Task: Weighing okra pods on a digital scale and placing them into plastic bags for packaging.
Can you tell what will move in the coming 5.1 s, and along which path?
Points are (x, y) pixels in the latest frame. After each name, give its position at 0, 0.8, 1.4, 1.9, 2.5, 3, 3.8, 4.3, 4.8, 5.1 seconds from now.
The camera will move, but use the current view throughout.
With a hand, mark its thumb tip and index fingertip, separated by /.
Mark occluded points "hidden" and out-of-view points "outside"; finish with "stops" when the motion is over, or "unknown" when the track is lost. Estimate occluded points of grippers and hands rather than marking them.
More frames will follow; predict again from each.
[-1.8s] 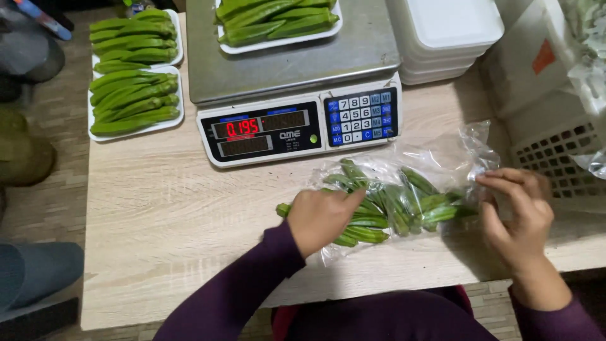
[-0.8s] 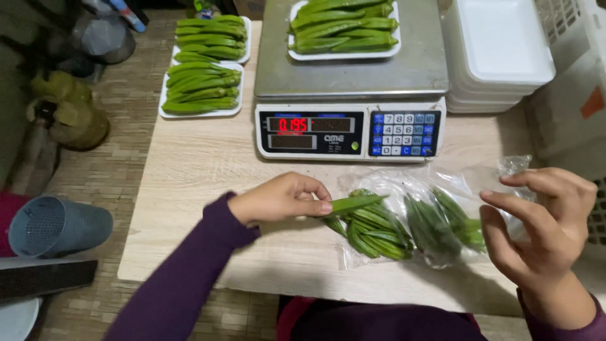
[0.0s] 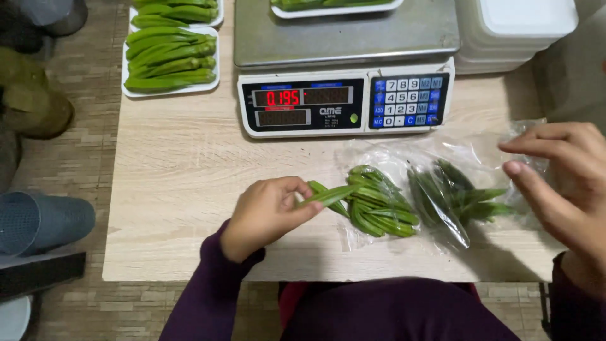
clear plastic bag of okra: (436, 197) (429, 198) (415, 190) stops
green okra pod: (336, 207) (315, 201) (351, 41) (355, 17) outside outside outside (351, 71) (344, 139) (341, 177)
green okra pod: hidden hidden hidden hidden hidden hidden hidden (359, 218) (361, 226) (338, 221)
left hand: (321, 206)/(309, 208) (303, 202)/(308, 193) (340, 179)/(356, 153) (316, 166)/(333, 148) (326, 174)/(343, 158) (326, 175)/(343, 159) (325, 179)/(341, 159) (343, 203)/(344, 194) (353, 207)/(344, 209) (338, 199)/(332, 202)
right hand: (507, 160)/(506, 148) (432, 193)/(421, 180) (355, 69)/(352, 50) outside outside outside unknown

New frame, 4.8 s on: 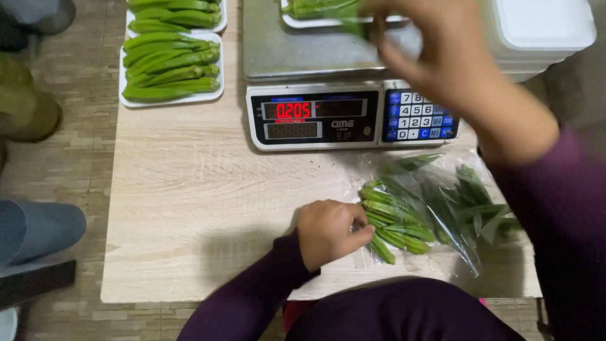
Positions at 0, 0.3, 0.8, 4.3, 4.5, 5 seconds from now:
white foam tray filled with okra: (327, 10) (327, 10) (327, 10) (327, 10) (327, 10) outside
clear plastic bag of okra: (440, 208) (440, 208) (455, 203) (424, 204) stops
green okra pod: (362, 158) (358, 197) hidden hidden hidden hidden
green okra pod: (379, 247) (359, 247) (372, 241) hidden hidden hidden
left hand: (371, 228)/(359, 228) (358, 224)/(350, 225) (365, 218)/(344, 225) (378, 239)/(377, 218) (380, 239)/(379, 214) (377, 232)/(374, 211)

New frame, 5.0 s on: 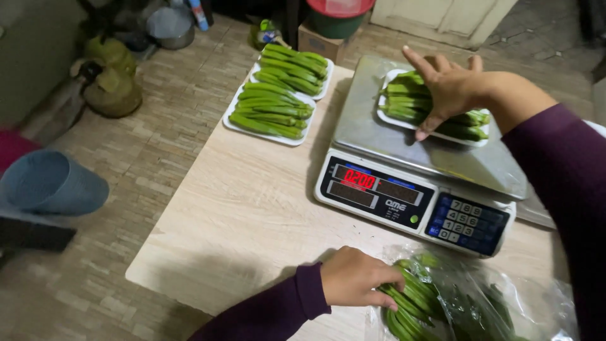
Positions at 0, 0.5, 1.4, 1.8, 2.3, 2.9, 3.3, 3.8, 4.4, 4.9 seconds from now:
white foam tray filled with okra: (434, 107) (432, 106) (260, 160) (234, 175) (236, 174) (242, 165) (249, 166) stops
white foam tray: (582, 168) (582, 168) (582, 168) (582, 168) (582, 168) (582, 168) (582, 168) (577, 158) (458, 117) (479, 138)
clear plastic bag of okra: (464, 303) (464, 303) (464, 303) (464, 303) (464, 303) (464, 303) (464, 303) (464, 303) (464, 303) (476, 319)
left hand: (396, 310)/(397, 289) (395, 306)/(398, 285) (392, 310)/(402, 276) (399, 298)/(417, 282) (397, 304)/(412, 290) (400, 285)/(396, 270) (396, 311)/(393, 294) (402, 305)/(401, 290) (401, 299)/(398, 287) (398, 280)/(405, 273)
right hand: (417, 143)/(402, 48) (427, 144)/(395, 57) (259, 191)/(206, 121) (220, 209)/(188, 148) (224, 208)/(192, 147) (236, 193)/(181, 159) (299, 142)/(293, 106) (550, 183)/(563, 190) (481, 156)/(482, 145) outside/(491, 330)

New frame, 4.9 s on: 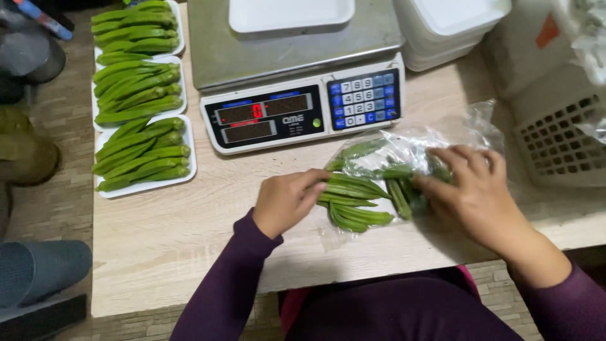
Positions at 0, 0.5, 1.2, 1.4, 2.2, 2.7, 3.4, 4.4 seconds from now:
green okra pod: (352, 188) (352, 188) (359, 186) (354, 188) (274, 21) (262, 38) stops
green okra pod: hidden hidden hidden hidden hidden hidden (400, 202) (257, 24)
left hand: (322, 185)/(328, 175) (336, 185)/(334, 185) (334, 194)/(320, 190) (331, 194)/(319, 188) (249, 29)/(243, 17) (316, 131)/(319, 136) (395, 208)/(385, 199) (225, 20)/(227, 25)
right hand: (433, 197)/(416, 183) (454, 176)/(448, 166) (491, 182)/(484, 157) (487, 181)/(495, 147) (491, 179)/(517, 154) (496, 189)/(502, 174) (491, 193)/(490, 180) (488, 181)/(492, 173)

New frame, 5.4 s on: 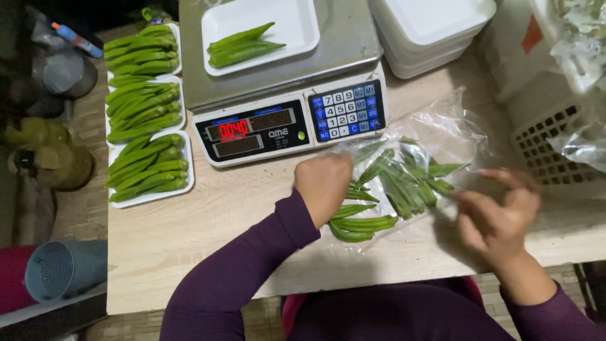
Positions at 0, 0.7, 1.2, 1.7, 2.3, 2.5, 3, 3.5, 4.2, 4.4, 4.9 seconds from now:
clear plastic bag of okra: (402, 180) (400, 184) (401, 180) (399, 178) (365, 184) (350, 195) (338, 191) (326, 187) (317, 189) stops
green okra pod: (365, 153) (267, 116) (243, 20) (228, 25) stops
green okra pod: hidden hidden hidden hidden hidden (272, 121) (230, 8) (229, 10) stops
green okra pod: hidden hidden hidden hidden hidden hidden hidden (357, 216) (360, 213) (365, 212) outside
left hand: (329, 167)/(338, 174) (248, 126)/(253, 114) (222, 34)/(211, 27) (322, 212)/(328, 195) (316, 174)/(324, 160) (327, 180)/(330, 169) (320, 177)/(321, 167) (308, 176)/(307, 160) (324, 213)/(316, 203) (323, 214)/(319, 204) (322, 212)/(321, 199)
right hand: (464, 203)/(456, 194) (428, 205)/(432, 195) (428, 199)/(428, 192) (399, 188)/(389, 166) (349, 202)/(341, 196) (293, 120)/(291, 108) (246, 7)/outside (249, 61)/(248, 63) (379, 220)/(378, 204) (378, 223)/(372, 203) outside

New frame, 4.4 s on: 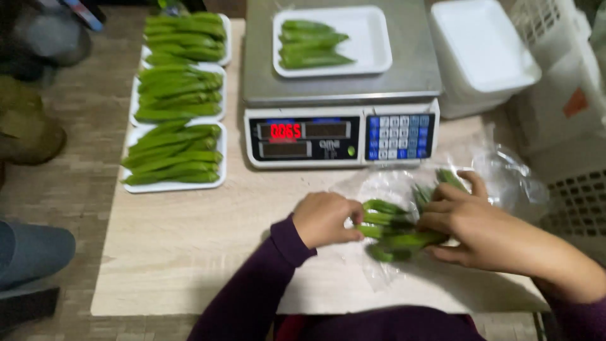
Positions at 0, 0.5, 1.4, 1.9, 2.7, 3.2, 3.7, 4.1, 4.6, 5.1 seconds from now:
green okra pod: (412, 241) outside (303, 14) (312, 17) (312, 17) (312, 17) (312, 17) (312, 17) hidden hidden
green okra pod: (377, 230) (377, 230) (380, 230) (378, 214) (346, 238) (361, 58) (344, 65) (347, 63) (354, 63) (354, 63)
left hand: (362, 236)/(358, 226) (359, 235)/(358, 222) (358, 230)/(354, 220) (361, 211)/(360, 200) (344, 201)/(361, 200) (338, 170)/(353, 173) (339, 169)/(352, 173) (342, 169)/(352, 172) (370, 222)/(372, 222) (371, 228)/(360, 217)
right hand: (426, 253)/(421, 233) outside (312, 14)/(302, 8) (335, 90)/(324, 73) (345, 217)/(324, 222) (373, 73)/(374, 45) (373, 64)/(364, 53) (374, 65)/(366, 52) (480, 151)/(476, 145) (531, 224)/(527, 224)

